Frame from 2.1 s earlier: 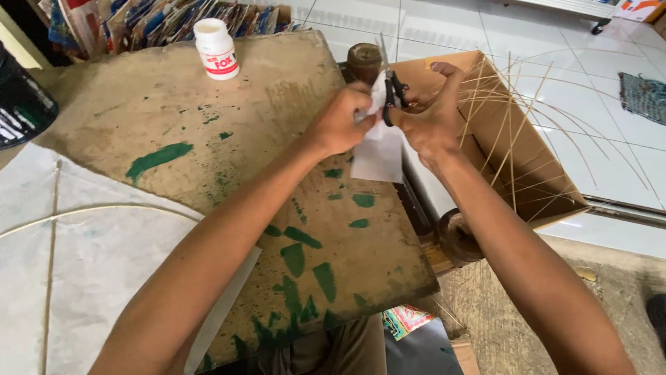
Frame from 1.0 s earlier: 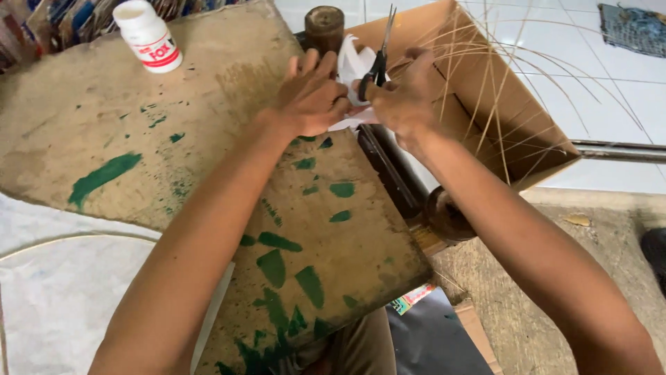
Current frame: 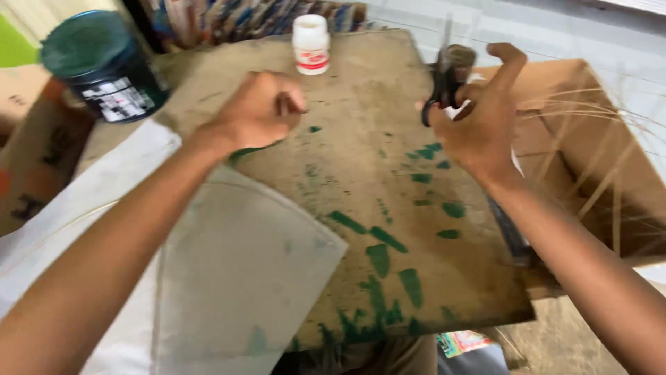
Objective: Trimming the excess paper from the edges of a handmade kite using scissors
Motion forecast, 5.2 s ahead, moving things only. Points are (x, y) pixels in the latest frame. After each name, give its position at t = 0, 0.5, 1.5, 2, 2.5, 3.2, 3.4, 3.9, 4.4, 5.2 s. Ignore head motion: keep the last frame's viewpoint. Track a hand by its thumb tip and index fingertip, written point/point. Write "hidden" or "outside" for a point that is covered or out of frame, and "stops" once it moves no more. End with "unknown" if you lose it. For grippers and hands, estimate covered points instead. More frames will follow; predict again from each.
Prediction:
black-handled scissors: (443, 79) (208, 144) (291, 99) (276, 124) (279, 113) (239, 106) (234, 110) (242, 103) (259, 106) (246, 118)
white paper kite with bamboo frame: (172, 266) (173, 272) (191, 245) (192, 259) (212, 259) (213, 257) (212, 256) (210, 262) (204, 260) (174, 252)
white paper offcut strip: (475, 122) (453, 126) stops
left hand: (291, 119)/(303, 115) (159, 191)/(166, 189) (262, 183)/(261, 191) (247, 189)/(256, 193) (164, 131)/(174, 117) (185, 135)/(195, 126) (174, 130)/(186, 119) (160, 137)/(165, 118) (162, 133)/(160, 106) (128, 130)/(127, 108)
right hand: (425, 99)/(482, 56) (217, 168)/(224, 104) (295, 124)/(312, 71) (284, 150)/(294, 98) (285, 138)/(294, 86) (246, 129)/(255, 83) (242, 131)/(248, 81) (241, 132)/(255, 78) (256, 135)/(273, 79) (246, 143)/(262, 91)

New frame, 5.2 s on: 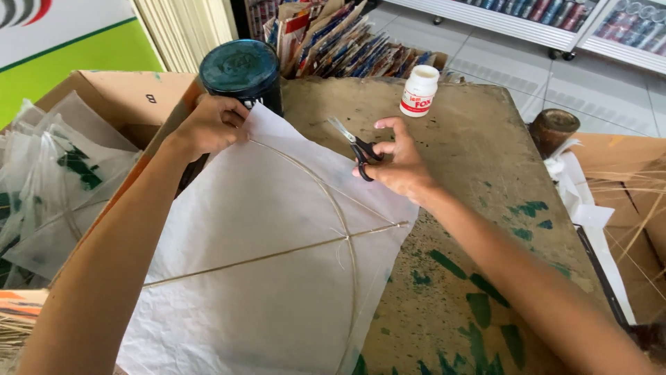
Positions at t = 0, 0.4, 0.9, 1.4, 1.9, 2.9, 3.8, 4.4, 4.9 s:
black-handled scissors: (358, 147) (402, 170) (432, 178) (472, 194) (495, 267) (475, 266) stops
white paper kite with bamboo frame: (260, 255) (274, 259) (278, 258) (280, 265) (282, 263) stops
left hand: (250, 139)/(252, 120) (289, 146)/(297, 120) (396, 204)/(420, 178) (424, 213)/(436, 211) (439, 222)/(441, 221) (444, 217)/(453, 218) (448, 219)/(454, 220) stops
right hand: (355, 169)/(377, 125) (399, 195)/(422, 147) (426, 208)/(450, 161) (451, 212)/(483, 183) (509, 287)/(491, 258) (470, 290)/(470, 248) (473, 289)/(470, 246) (473, 292)/(471, 249) (476, 297)/(470, 251)

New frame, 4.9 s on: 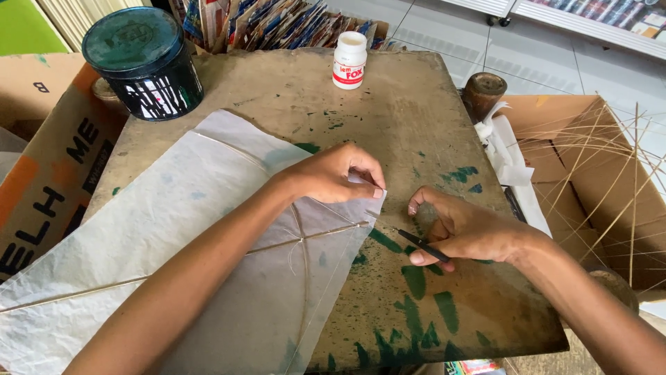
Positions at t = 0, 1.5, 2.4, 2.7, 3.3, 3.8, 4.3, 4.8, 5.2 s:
black-handled scissors: (411, 239) (413, 238) (411, 238) (414, 233) (401, 229) stops
right hand: (412, 270)/(407, 224) (417, 270)/(410, 219) (414, 271)/(410, 223) (413, 260)/(410, 219) (400, 259)/(398, 212) stops

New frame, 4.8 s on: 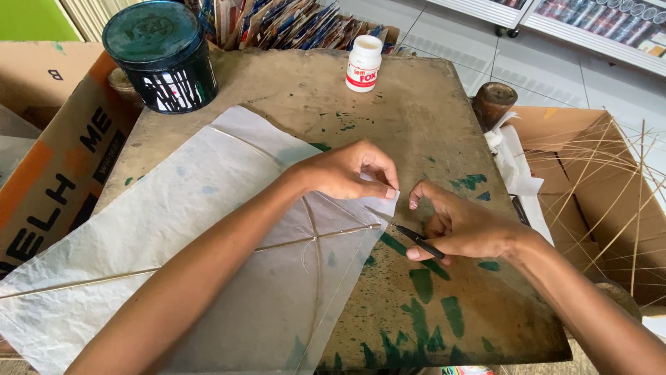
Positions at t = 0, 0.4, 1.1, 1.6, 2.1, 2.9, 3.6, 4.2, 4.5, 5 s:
black-handled scissors: (408, 233) (407, 233) (407, 235) (407, 235) (403, 232) (399, 229) (395, 228) (387, 224) stops
left hand: (397, 195)/(403, 194) (398, 197)/(405, 196) (397, 196)/(402, 195) (396, 193)/(401, 192) (397, 196)/(402, 193) (402, 198)/(408, 195) (400, 198)/(407, 194) (401, 196)/(407, 193) (399, 196)/(407, 192) (330, 165)/(344, 163)
right hand: (408, 264)/(409, 219) (407, 264)/(409, 219) (409, 264)/(410, 219) (408, 266)/(411, 220) (404, 261)/(407, 218) (400, 258)/(400, 212) (394, 257)/(392, 208) (382, 248)/(381, 197) (377, 249)/(379, 196) (384, 249)/(388, 202)

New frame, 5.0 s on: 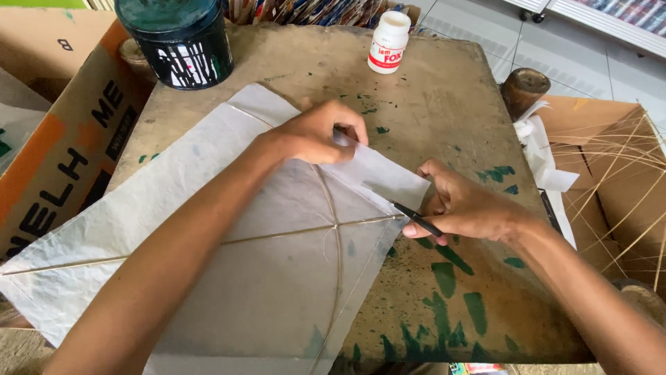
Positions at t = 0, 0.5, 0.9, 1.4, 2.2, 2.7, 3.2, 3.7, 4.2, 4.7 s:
black-handled scissors: (406, 213) (403, 208) (400, 206) (396, 205) (394, 199) (395, 202) (389, 198) (386, 196) (381, 194) (381, 191)
right hand: (404, 240)/(409, 191) (403, 237)/(408, 188) (401, 235)/(404, 185) (397, 231)/(401, 181) (393, 223)/(396, 173) (396, 230)/(396, 177) (391, 224)/(390, 175) (386, 222)/(389, 174) (382, 218)/(385, 167) (381, 216)/(384, 165)

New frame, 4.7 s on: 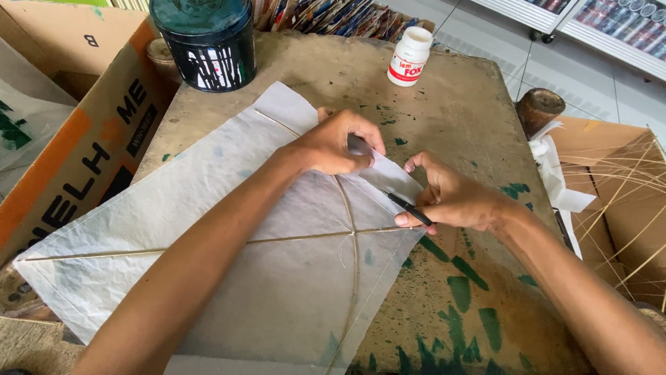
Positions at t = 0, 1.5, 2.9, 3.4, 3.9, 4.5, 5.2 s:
black-handled scissors: (400, 202) (392, 196) (384, 190) (384, 188) (378, 186) (376, 184) (373, 178)
left hand: (371, 162)/(383, 156) (371, 165)/(382, 158) (333, 130)/(341, 131) stops
right hand: (400, 227)/(402, 177) (388, 219)/(394, 171) (385, 214)/(391, 167) (381, 212)/(388, 169) (376, 211)/(384, 164) (373, 208)/(381, 159) (369, 201)/(377, 152)

